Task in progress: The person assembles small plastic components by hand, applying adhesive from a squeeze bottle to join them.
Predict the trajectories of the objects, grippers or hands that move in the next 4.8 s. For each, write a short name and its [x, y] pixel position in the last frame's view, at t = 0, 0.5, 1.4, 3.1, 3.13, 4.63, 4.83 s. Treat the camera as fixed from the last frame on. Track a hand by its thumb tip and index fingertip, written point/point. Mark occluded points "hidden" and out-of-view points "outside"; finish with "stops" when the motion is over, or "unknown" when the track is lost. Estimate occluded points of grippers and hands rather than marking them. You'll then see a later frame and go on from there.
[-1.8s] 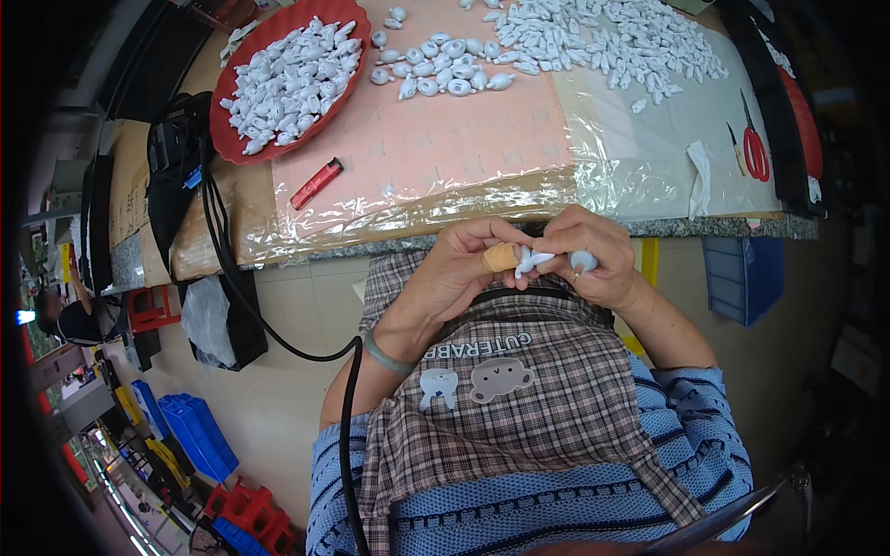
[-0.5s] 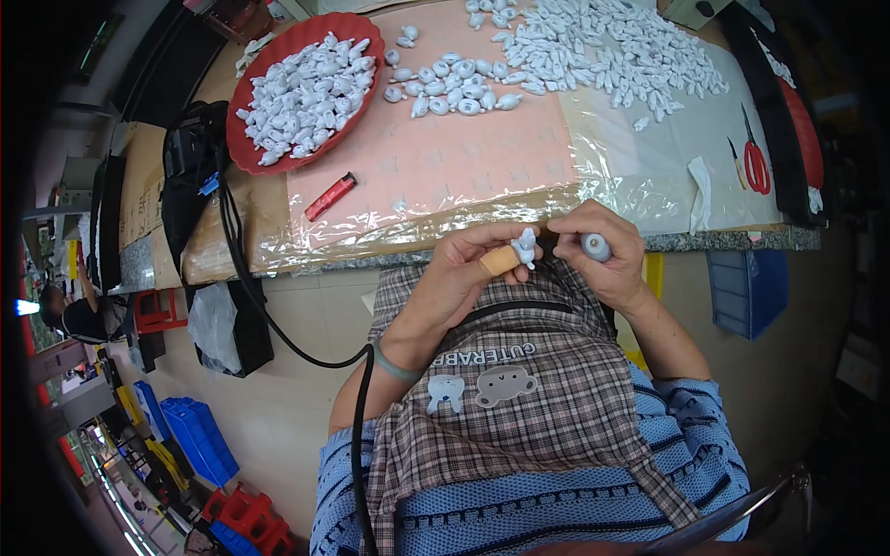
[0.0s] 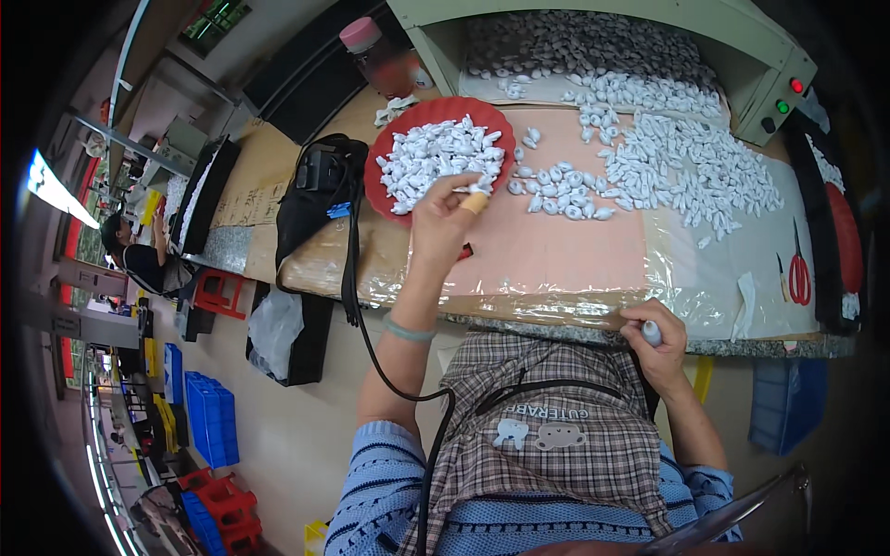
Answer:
rounded white plastic body part: [535, 203] [553, 228] [588, 286] [598, 320] stops
left hand: [482, 201]/[480, 177] [530, 203]/[528, 191] [572, 287]/[590, 274] [583, 321]/[604, 306] [583, 321]/[604, 306] [582, 323]/[601, 312] [581, 321]/[597, 309]
right hand: [625, 327]/[627, 313] [622, 322]/[624, 307] [620, 323]/[623, 301] [663, 334]/[679, 284] [662, 333]/[679, 284] [657, 337]/[677, 292] [652, 341]/[677, 297]

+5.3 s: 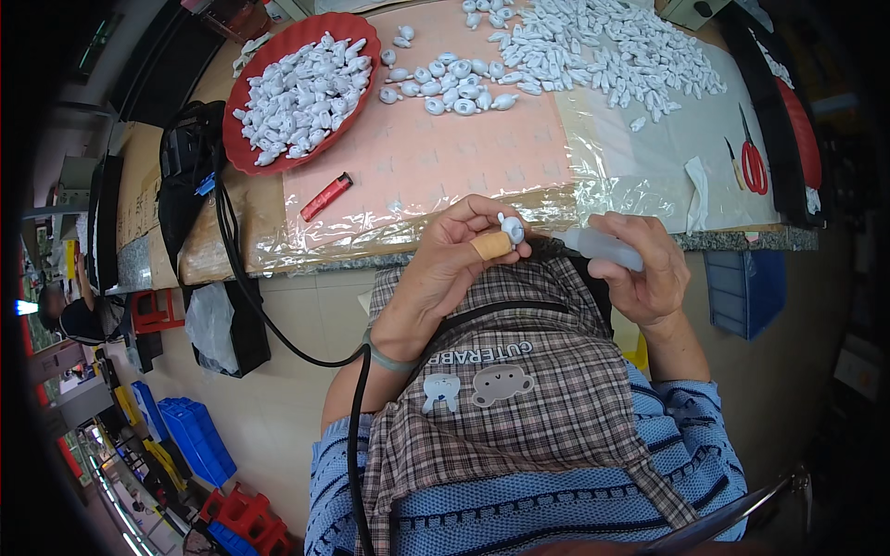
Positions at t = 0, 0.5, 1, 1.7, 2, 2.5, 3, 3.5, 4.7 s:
translucent glue squeeze bottle: [602, 247] [605, 250] [598, 248] [622, 231] [654, 188] [717, 195] [616, 239] [604, 243] [651, 126]
rounded white plastic body part: [512, 229] [507, 225] [510, 226] [515, 227] [494, 232] [499, 226] [525, 234] [538, 238] [527, 238]
white tissue: [697, 190] [697, 190] [697, 190] [697, 190] [697, 190] [699, 195] [568, 236] [562, 246] hidden
left hand: [505, 235]/[512, 216] [499, 231]/[505, 208] [502, 232]/[511, 212] [502, 233]/[517, 210] [480, 233]/[503, 203] [480, 230]/[512, 195] [514, 241]/[529, 215] [524, 242]/[543, 217] [517, 240]/[535, 218]
right hand: [583, 266]/[613, 213] [588, 271]/[620, 215] [580, 269]/[610, 217] [608, 238]/[628, 199] [641, 198]/[647, 170] [705, 191]/[711, 181] [578, 233]/[590, 220] [566, 230]/[576, 223] [640, 129]/[647, 113]

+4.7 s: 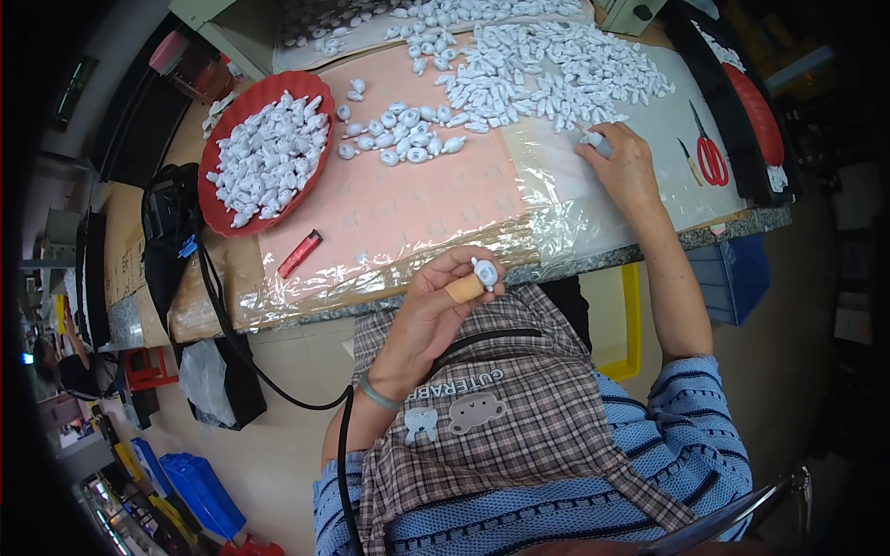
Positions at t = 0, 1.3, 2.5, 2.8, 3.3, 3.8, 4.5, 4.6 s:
translucent glue squeeze bottle: [599, 143] [582, 227] [567, 251] [560, 263] [554, 271] [553, 272] [550, 277] [548, 280]
slender white plastic part: [584, 140] [535, 231] [520, 262] [509, 270] stops
left hand: [476, 278]/[491, 254] [480, 272]/[489, 262] [477, 274]/[490, 238] [477, 273]/[485, 238] [485, 275]/[491, 244] [495, 279]/[493, 248] stops
right hand: [588, 147]/[594, 131] [545, 235]/[541, 222] [534, 266]/[528, 254] [525, 274]/[518, 258] stops

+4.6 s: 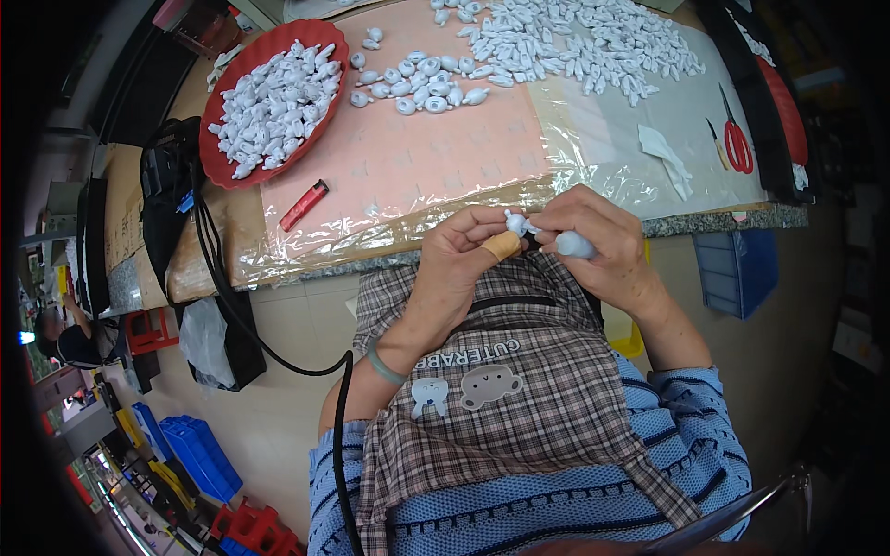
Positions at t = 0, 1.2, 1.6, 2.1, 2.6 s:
translucent glue squeeze bottle: [573, 245] [572, 235] [561, 238] [564, 252] [596, 248]
rounded white plastic body part: [516, 224] [507, 221] [519, 224] [527, 237] [552, 240]
slender white plastic part: [533, 228] [526, 220] [539, 224] [544, 237] [573, 231]
left hand: [513, 239]/[519, 213] [504, 232]/[525, 213] [514, 233]/[538, 225] [524, 247]/[545, 235] [503, 243]/[520, 228]
right hand: [548, 238]/[541, 221] [531, 239]/[529, 208] [532, 244]/[521, 207] [548, 255]/[526, 220] [559, 262]/[551, 224]

